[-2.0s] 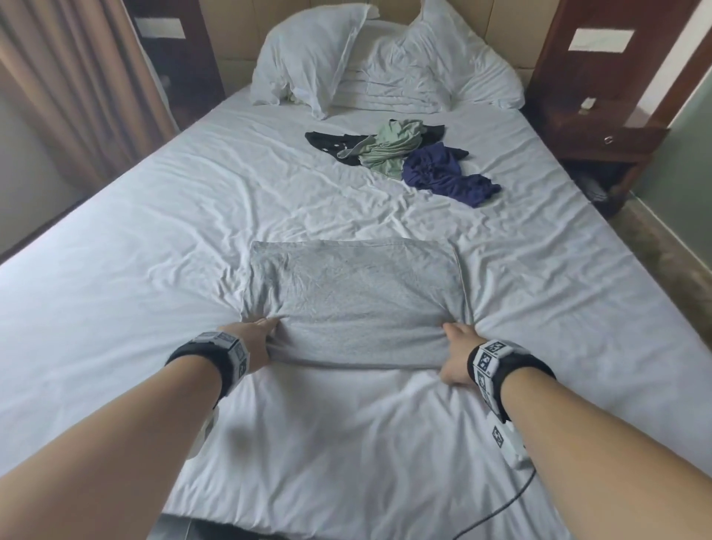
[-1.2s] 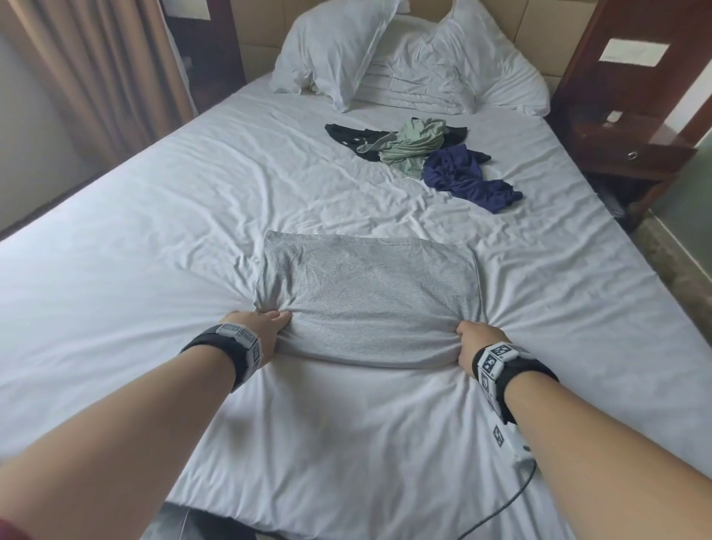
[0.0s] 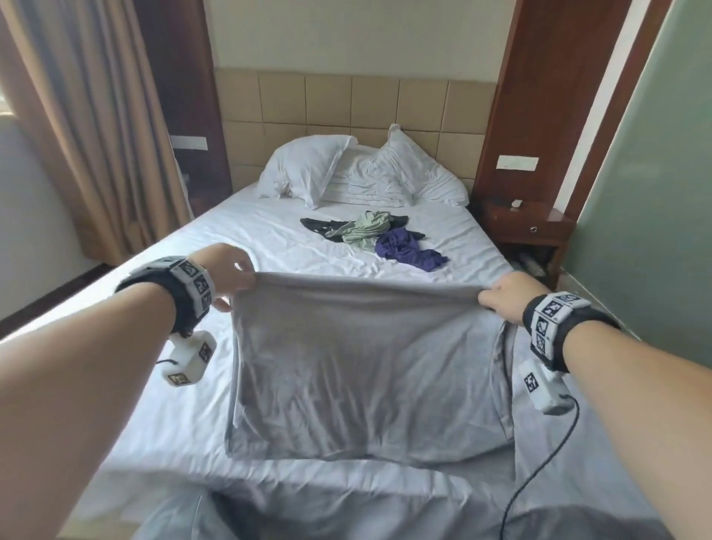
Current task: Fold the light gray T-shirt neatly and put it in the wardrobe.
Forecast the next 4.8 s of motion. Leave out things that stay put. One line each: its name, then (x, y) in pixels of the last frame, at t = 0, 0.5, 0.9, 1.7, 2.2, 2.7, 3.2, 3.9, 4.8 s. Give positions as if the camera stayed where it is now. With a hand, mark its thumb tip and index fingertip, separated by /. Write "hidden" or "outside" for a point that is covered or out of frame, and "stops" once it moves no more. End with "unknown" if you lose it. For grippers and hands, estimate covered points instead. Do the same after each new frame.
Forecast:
light gray T-shirt: (370, 367) (374, 387) (370, 396) (375, 391) (378, 395) (379, 391) (375, 378) (311, 383) (326, 398)
left hand: (248, 287)/(250, 286) (282, 308)/(279, 311) (291, 314)/(283, 320) (371, 326)/(362, 332) (392, 344)/(378, 350) (391, 344)/(378, 351) (341, 322)/(345, 338) (277, 390)/(274, 384) (298, 320)/(295, 315)
right hand: (481, 304)/(504, 312) (484, 325)/(491, 331) (470, 318)/(475, 336) (463, 384)/(474, 399) (473, 397)/(475, 403) (462, 397)/(468, 399) (413, 334)/(413, 338) (333, 366)/(330, 369) (363, 316)/(374, 336)

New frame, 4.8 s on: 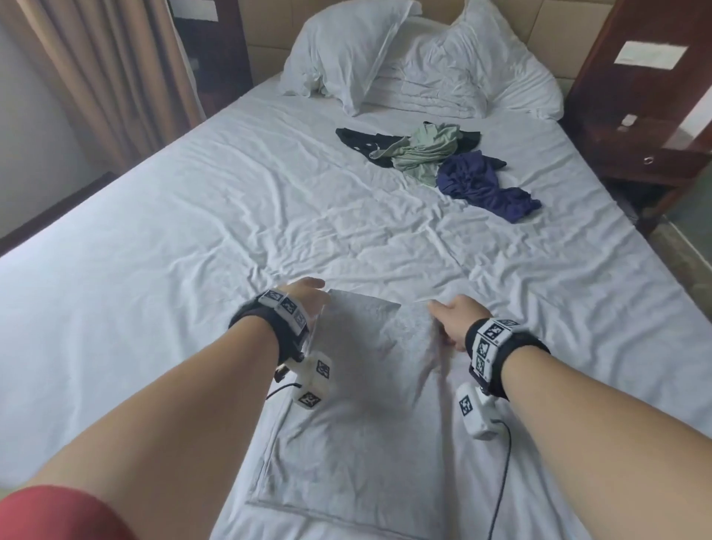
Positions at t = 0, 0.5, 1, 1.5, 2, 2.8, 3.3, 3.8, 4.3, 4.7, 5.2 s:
light gray T-shirt: (367, 412) (366, 411) (365, 404) (367, 417) (374, 408) outside outside outside (513, 497) (472, 466) (517, 413)
left hand: (332, 296)/(329, 284) (334, 295)/(328, 295) (336, 278)/(330, 280) (347, 308)/(333, 315) (388, 278)/(377, 267) unknown
right hand: (427, 299)/(441, 328) (416, 315)/(423, 326) (414, 306)/(419, 322) (418, 314)/(425, 325) (442, 308)/(459, 302) outside unknown

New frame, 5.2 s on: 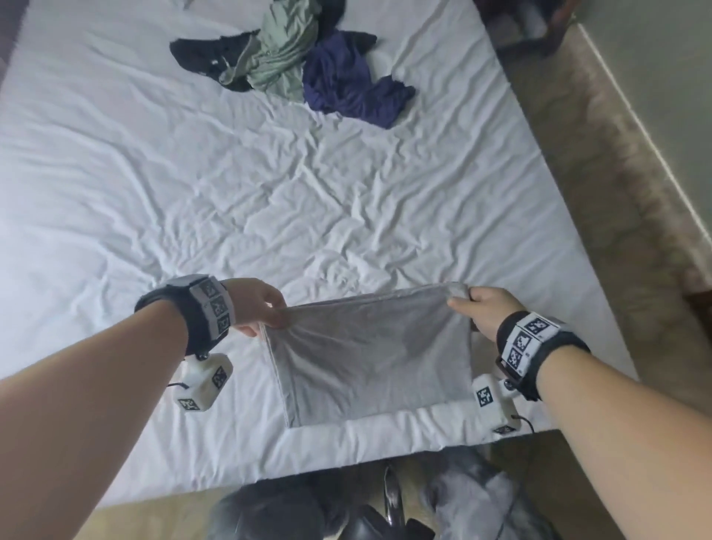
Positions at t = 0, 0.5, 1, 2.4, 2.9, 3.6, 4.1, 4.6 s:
light gray T-shirt: (373, 354) (540, 79) outside hidden hidden hidden hidden hidden
left hand: (292, 320)/(286, 321) outside outside unknown
right hand: (446, 295)/(451, 306) outside outside unknown

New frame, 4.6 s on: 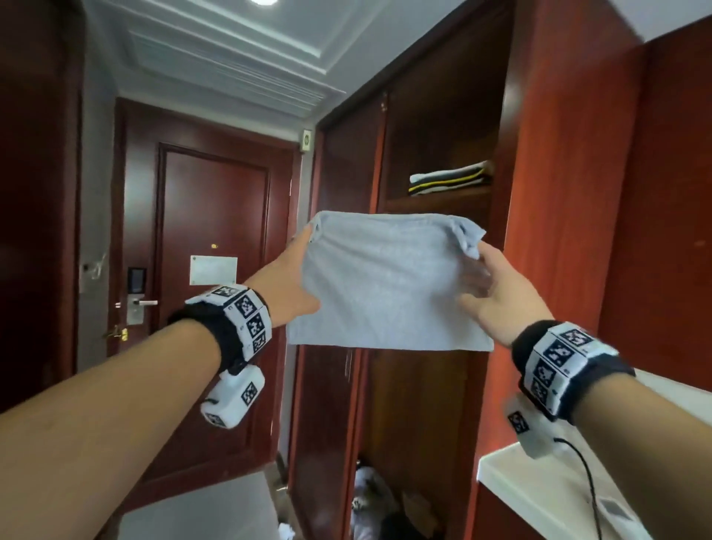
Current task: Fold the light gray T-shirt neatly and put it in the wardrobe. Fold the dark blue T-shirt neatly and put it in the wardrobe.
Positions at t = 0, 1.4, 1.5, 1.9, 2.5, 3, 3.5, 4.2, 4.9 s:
light gray T-shirt: (392, 283) (432, 137) (431, 135) (439, 135) (457, 135) (455, 163) (458, 163) (458, 163) hidden
left hand: (320, 300)/(312, 218) (400, 149)/(392, 120) (402, 149)/(393, 119) (411, 153)/(403, 119) (426, 158)/(422, 119) (418, 162)/(423, 172) (414, 174)/(418, 178) (402, 152)/(410, 155) (490, 155)/(527, 144)
right hand: (460, 292)/(465, 238) (450, 142)/(449, 113) (448, 141)/(447, 111) (454, 140)/(453, 110) (473, 144)/(478, 112) (477, 160)/(487, 158) (481, 155)/(482, 154) (457, 144)/(463, 145) (527, 154)/(587, 137)

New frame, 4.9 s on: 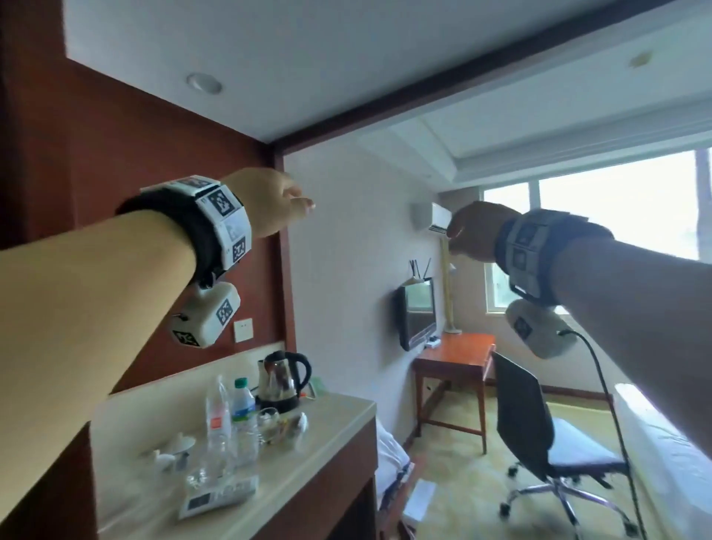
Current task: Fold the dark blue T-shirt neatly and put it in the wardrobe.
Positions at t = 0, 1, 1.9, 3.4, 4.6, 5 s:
left hand: (320, 206)/(306, 200) (511, 291)/(508, 279) (584, 301)/(582, 288) outside outside outside
right hand: (455, 243)/(464, 244) (558, 303)/(581, 283) (645, 309)/(678, 301) outside outside outside

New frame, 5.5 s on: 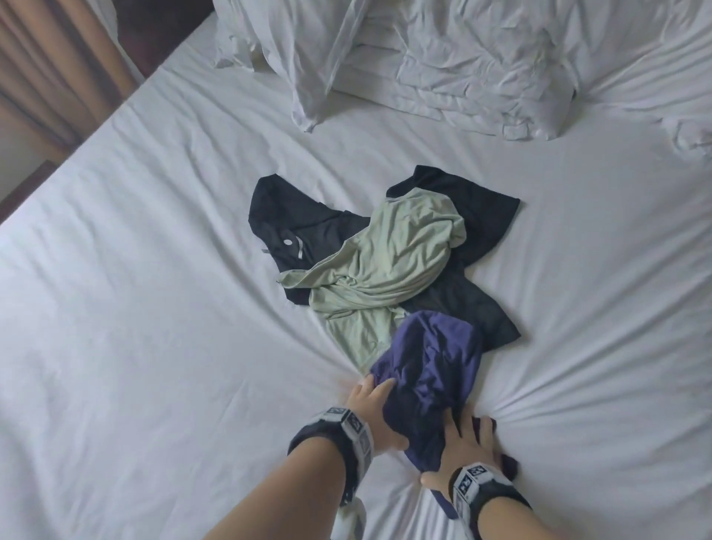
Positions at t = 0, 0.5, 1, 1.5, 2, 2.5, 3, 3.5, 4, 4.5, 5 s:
dark blue T-shirt: (432, 390) (373, 438) hidden hidden hidden hidden hidden hidden hidden outside outside
left hand: (406, 440)/(392, 381) (307, 464)/(304, 447) unknown
right hand: (419, 475)/(448, 404) (416, 459)/(430, 450) unknown

